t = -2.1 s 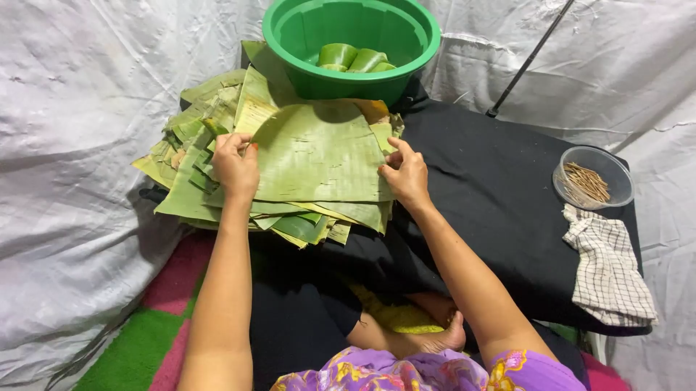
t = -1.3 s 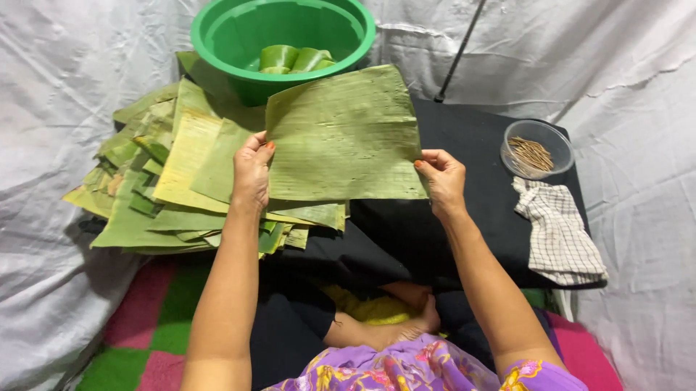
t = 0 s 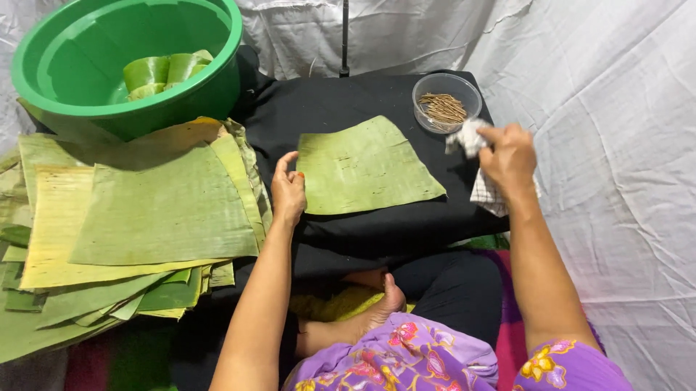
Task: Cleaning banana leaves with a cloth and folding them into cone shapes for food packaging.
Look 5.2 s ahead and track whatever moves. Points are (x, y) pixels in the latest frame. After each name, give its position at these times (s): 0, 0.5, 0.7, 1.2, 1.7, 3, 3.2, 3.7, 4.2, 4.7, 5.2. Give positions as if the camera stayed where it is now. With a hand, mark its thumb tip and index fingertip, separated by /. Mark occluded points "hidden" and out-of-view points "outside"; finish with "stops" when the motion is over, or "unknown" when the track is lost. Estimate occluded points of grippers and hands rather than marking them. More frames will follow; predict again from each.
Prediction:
green banana leaf sheet: (364, 168) (380, 162) (382, 161) (374, 164) (357, 167) (375, 160) (359, 167) (376, 169) (360, 171) (376, 162) (356, 170)
white checkered cloth: (483, 168) (331, 180) (350, 174) (350, 154) (406, 163) (359, 200) (395, 193) (357, 164) (399, 164) (349, 204) (406, 176)
left hand: (301, 179)/(296, 154) (306, 176)/(311, 170) (309, 180)/(311, 167) stops
right hand: (487, 150)/(479, 133) (310, 174)/(303, 151) (332, 170)/(324, 150) (340, 137)/(319, 127) (405, 154)/(390, 141) (348, 191)/(335, 168) (389, 181)/(378, 161) (351, 154)/(329, 135) (393, 153)/(378, 138) (338, 195)/(319, 176) (404, 161)/(388, 138)

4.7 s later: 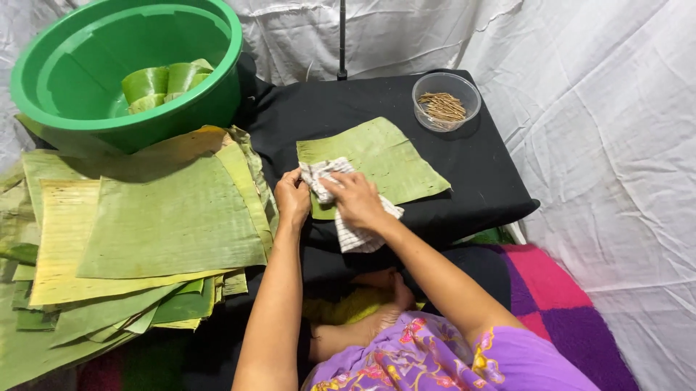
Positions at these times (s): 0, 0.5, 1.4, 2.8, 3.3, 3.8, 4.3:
green banana leaf sheet: (375, 163) (356, 172) (384, 162) (358, 172) (360, 168) (364, 170) (372, 132)
white checkered cloth: (350, 206) (406, 175) (347, 187) (411, 165) (376, 198) (447, 184) (446, 186)
left hand: (306, 181)/(306, 168) (307, 184)/(307, 168) (307, 181)/(308, 170) (307, 185)/(307, 171) (307, 185)/(306, 170) (309, 178)/(307, 168) (340, 161)/(352, 149)
right hand: (339, 197)/(319, 180) (403, 161)/(385, 139) (342, 177)/(318, 160) (405, 149)/(391, 132) (376, 188)/(358, 173) (455, 168)/(450, 147) (458, 171)/(450, 149)

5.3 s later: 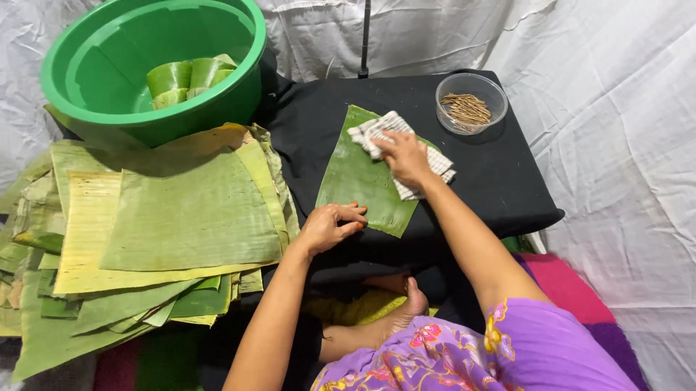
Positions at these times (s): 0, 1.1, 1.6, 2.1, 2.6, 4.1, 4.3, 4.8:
green banana leaf sheet: (370, 177) (378, 171) (386, 157) (391, 156) (370, 174) (379, 172) (388, 156) (375, 178)
white checkered cloth: (402, 154) (383, 170) (373, 190) (361, 180) (396, 149) (382, 174) (370, 188) (389, 173)
right hand: (383, 154)/(371, 143) (370, 155)/(353, 153) (361, 186)/(340, 181) (349, 177)/(331, 178) (380, 134)/(363, 132) (373, 163)/(353, 164) (357, 183)/(336, 182) (378, 160)/(360, 162)

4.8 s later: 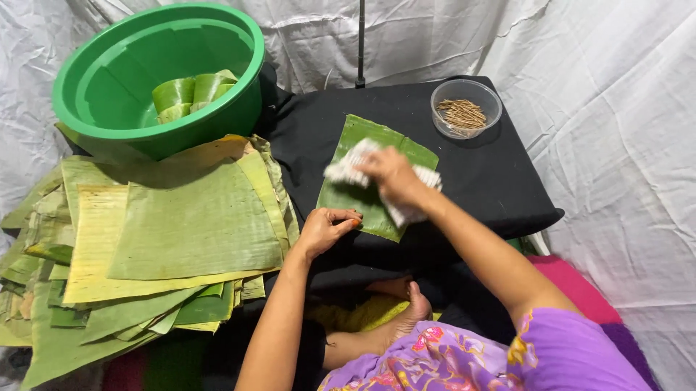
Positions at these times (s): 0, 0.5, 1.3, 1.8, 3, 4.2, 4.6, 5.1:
green banana leaf sheet: (372, 187) (371, 180) (367, 183) (370, 183) (385, 170) (371, 181) (368, 189) (381, 161)
white checkered cloth: (386, 181) (418, 167) (394, 157) (406, 174) (386, 205) (412, 160) (360, 157) (371, 186)
right hand: (375, 169)/(357, 171) (404, 154)/(388, 149) (379, 143)/(361, 141) (396, 168)/(375, 163) (373, 199)/(354, 197) (399, 147)/(381, 143) (345, 152)/(337, 151) (361, 181)/(344, 183)

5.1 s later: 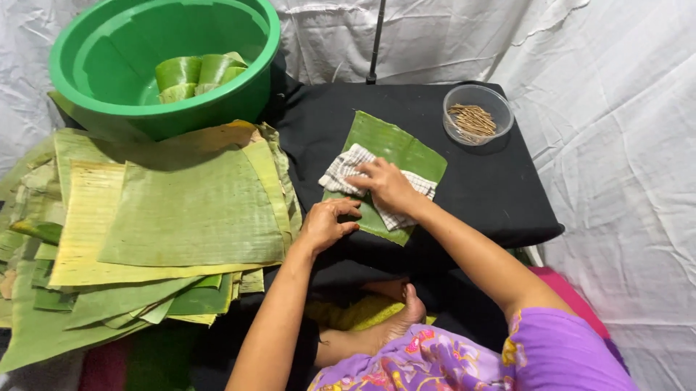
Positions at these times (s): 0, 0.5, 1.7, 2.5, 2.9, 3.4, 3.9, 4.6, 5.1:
green banana leaf sheet: (391, 163) (378, 185) (380, 183) (389, 177) (384, 138) (392, 184) (384, 184) (392, 186) (399, 195)
white checkered cloth: (378, 187) (413, 188) (418, 172) (505, 197) (516, 203) stops
left hand: (355, 227)/(360, 217) (355, 228)/(360, 218) (359, 232)/(363, 217) (360, 220)/(376, 209) (308, 164)/(318, 158) (323, 194)/(317, 177) (331, 200)/(323, 177) (334, 193)/(329, 171) (351, 192)/(345, 186)
right hand: (368, 181)/(349, 181) (409, 176)/(385, 173) (409, 162)/(392, 158) (467, 189)/(454, 166) (451, 167)/(459, 141) (445, 173)/(455, 171) (449, 193)/(453, 171) (458, 179)/(458, 168) (454, 185)/(463, 169)

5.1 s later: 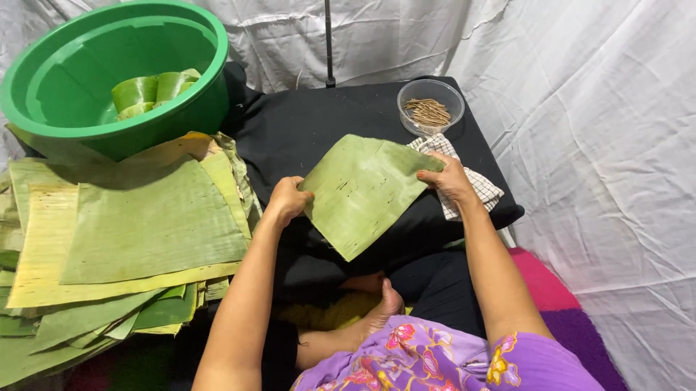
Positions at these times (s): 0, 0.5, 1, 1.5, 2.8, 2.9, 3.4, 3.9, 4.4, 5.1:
green banana leaf sheet: (363, 191) (375, 196) (377, 200) (371, 202) (354, 196) (352, 194) (352, 188) (372, 195) (363, 177) (360, 176)
left hand: (318, 194)/(311, 189) (315, 188)/(321, 177) (321, 193)/(324, 179) (320, 194)/(324, 184) (308, 180)/(312, 165) (306, 172)/(310, 167) (305, 176)/(300, 161) (320, 188)/(320, 176) (305, 178)/(303, 170) (300, 178)/(302, 164)
right hand: (413, 175)/(420, 159) (428, 167)/(431, 158) (429, 163)/(431, 156) (427, 164)/(428, 156) (359, 178)/(358, 171) (361, 180)/(361, 171) (393, 171)/(424, 149) (393, 168)/(390, 156) (392, 180)/(388, 169) (397, 171)/(366, 197)

